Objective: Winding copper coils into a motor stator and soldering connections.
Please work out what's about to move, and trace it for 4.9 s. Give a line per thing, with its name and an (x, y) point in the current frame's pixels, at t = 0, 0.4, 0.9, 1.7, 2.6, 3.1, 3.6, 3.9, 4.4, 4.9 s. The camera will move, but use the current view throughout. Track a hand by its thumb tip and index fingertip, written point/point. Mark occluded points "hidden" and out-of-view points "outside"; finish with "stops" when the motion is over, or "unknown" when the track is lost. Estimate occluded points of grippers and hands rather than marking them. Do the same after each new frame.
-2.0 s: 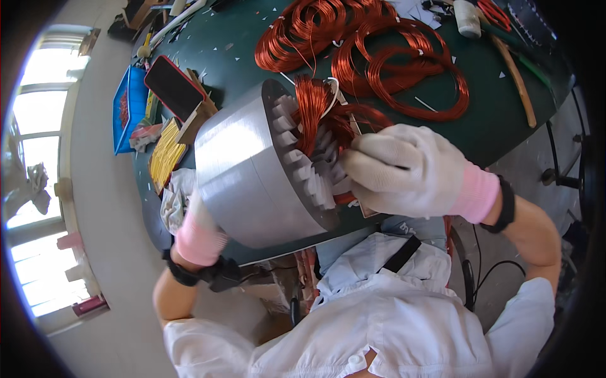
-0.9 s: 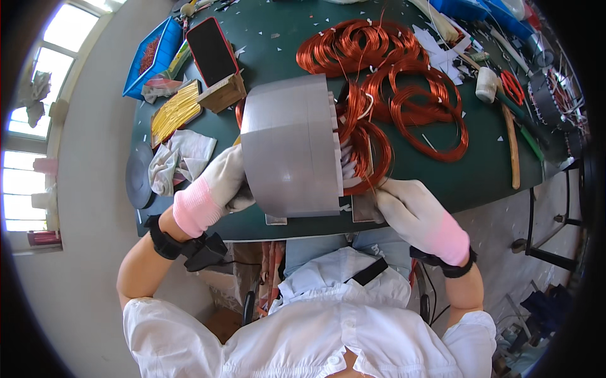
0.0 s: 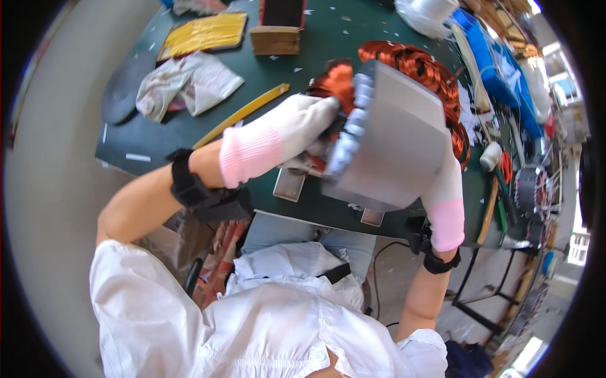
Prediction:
steel motor stator with copper windings: (388, 137) (392, 129) (406, 130) (411, 133) (418, 140) (369, 142) (329, 137) (302, 136) (288, 143) (373, 151)
white-headed mallet with teal handle: (491, 156) (491, 156) (491, 156) (491, 156) (491, 156) (491, 156) (491, 156) (490, 155) (481, 132) (481, 132)
left hand: (332, 120)/(328, 132) (347, 121)/(338, 130) (331, 118)/(334, 110) (332, 104)/(345, 52) (340, 109)/(370, 51) (320, 114)/(354, 83) (295, 123)/(313, 96) (282, 125)/(303, 93) (289, 128)/(305, 87) (311, 127)/(336, 90)
right hand: (415, 154)/(432, 136) (436, 157)/(435, 142) (445, 175)/(449, 153) (453, 181)/(454, 156) (458, 194)/(460, 165) (404, 161)/(404, 129) (386, 159)/(382, 145) (497, 189)/(502, 176) (497, 178)/(499, 167) (520, 200)/(528, 184)

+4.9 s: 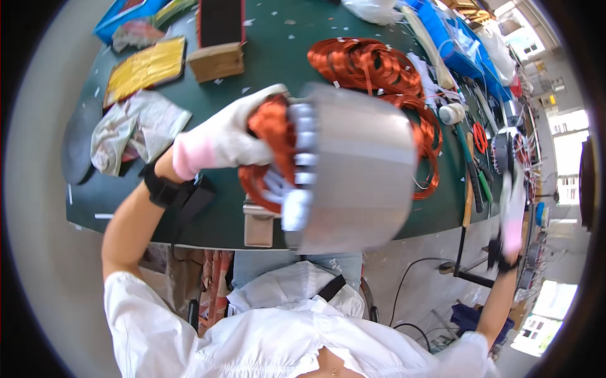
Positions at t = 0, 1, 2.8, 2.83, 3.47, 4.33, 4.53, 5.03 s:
steel motor stator with copper windings: (341, 168) (367, 166) (358, 159) (358, 162) (370, 160) (223, 143) (228, 142) (237, 149)
left hand: (271, 157)/(291, 110) (320, 143)/(343, 83) (312, 130)/(339, 74) (313, 131)/(337, 78) (301, 134)/(323, 91) (219, 191)/(213, 157) (226, 193)/(221, 160) (232, 183)/(229, 156)
right hand: (504, 175)/(509, 158) (480, 237)/(479, 226) (474, 226)/(472, 219) (468, 223)/(464, 213) (467, 227)/(470, 199) (360, 171)/(362, 146) (394, 145)/(398, 131) (350, 181)/(347, 165)

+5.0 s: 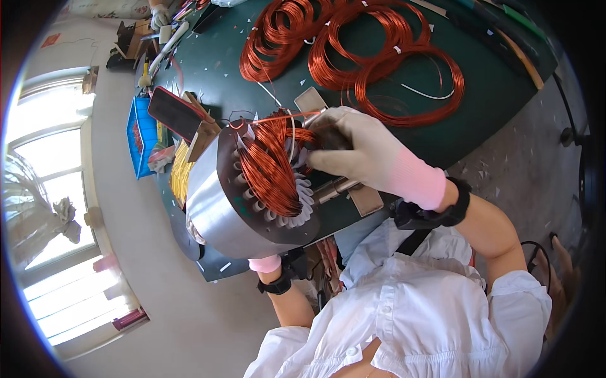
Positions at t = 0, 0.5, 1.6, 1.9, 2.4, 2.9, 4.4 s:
steel motor stator with copper windings: (251, 187) (246, 192) (250, 189) (239, 196) (239, 196) (239, 196) (248, 205)
white insulation paper piece: hidden hidden hidden hidden hidden (371, 222) (306, 172)
left hand: (266, 208)/(258, 190) (248, 211)/(243, 194) (187, 189)/(205, 170) (215, 148)/(251, 110) (214, 285)/(196, 252) (349, 233)/(361, 218) (302, 260)/(297, 250)
right hand: (317, 160)/(319, 140) (302, 153)/(312, 133) (305, 116)/(308, 114) outside outside (370, 235)/(354, 215) (322, 171)/(316, 163)

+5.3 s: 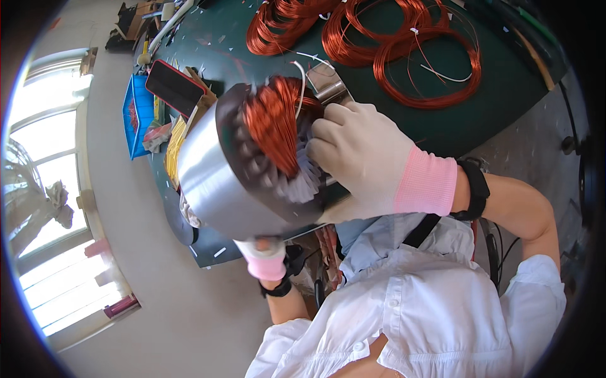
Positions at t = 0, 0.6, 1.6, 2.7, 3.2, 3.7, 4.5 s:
steel motor stator with copper windings: (248, 161) (260, 159) (267, 169) (272, 169) (263, 175) (264, 169) (255, 169)
green-handled flat blade tool: hidden hidden (512, 7) (408, 100) (418, 91) (437, 64) outside
left hand: (241, 227)/(242, 204) (236, 181)/(239, 161) (257, 195)/(249, 180) (281, 207)/(265, 185) (261, 199)/(258, 177) (271, 191)/(259, 169) (206, 254)/(185, 246)
right hand: (333, 203)/(325, 159) (322, 122)/(320, 86) (520, 22)/(511, 3) (445, 88)/(397, 91) (426, 82)/(363, 101) (349, 129)/(312, 137) unknown

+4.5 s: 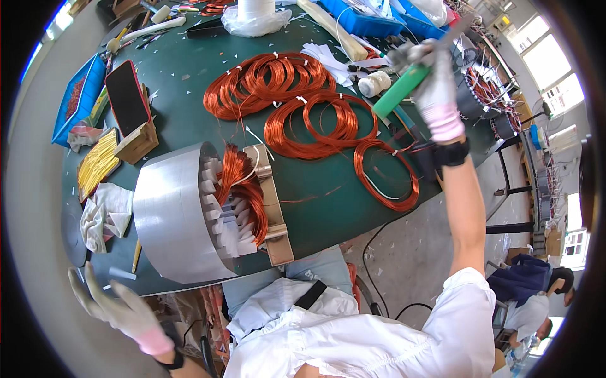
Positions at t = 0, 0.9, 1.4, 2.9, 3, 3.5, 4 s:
green-handled flat blade tool: (405, 85) (442, 135) stops
black-handled metal pressing tool: hidden (427, 91) (408, 143) (348, 193) (346, 189) hidden hidden
left hand: (103, 284)/(83, 268) (369, 342)/(396, 314) (150, 240)/(134, 176) (176, 270)/(182, 257) (174, 271)/(180, 252) (202, 211)/(209, 168) (200, 208)/(206, 166)
right hand: (443, 43)/(425, 49) (437, 97)/(435, 91) (430, 153)/(442, 165) (370, 194)/(373, 191) (361, 191)/(360, 188) (336, 193)/(327, 184) (337, 194)/(330, 185)

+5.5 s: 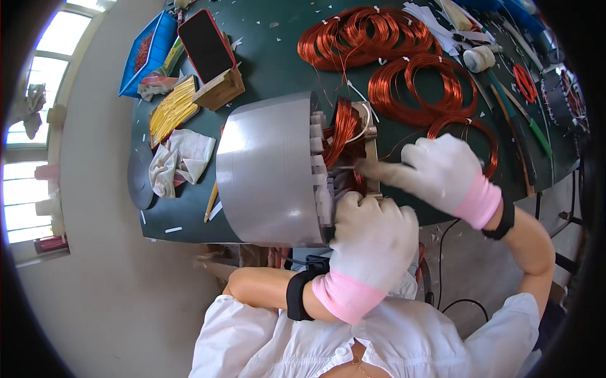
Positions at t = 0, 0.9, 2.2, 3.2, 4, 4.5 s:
steel motor stator with copper windings: (279, 170) (274, 176) (330, 149) (287, 168) stops
black-handled metal pressing tool: (355, 167) (389, 177) hidden (391, 203) (449, 145) (486, 162)
thin yellow slot wedge: hidden hidden hidden hidden (212, 159) (252, 166)
left hand: (402, 227)/(390, 226) (403, 211)/(386, 218) (392, 187)/(349, 132) (173, 110)/(173, 104) (180, 174)/(191, 177) (243, 176)/(249, 189)
right hand: (405, 178)/(364, 166) (451, 187)/(412, 174) (480, 153)/(479, 135) (464, 320)/(465, 286) (467, 130)/(469, 136) (506, 115)/(503, 138)

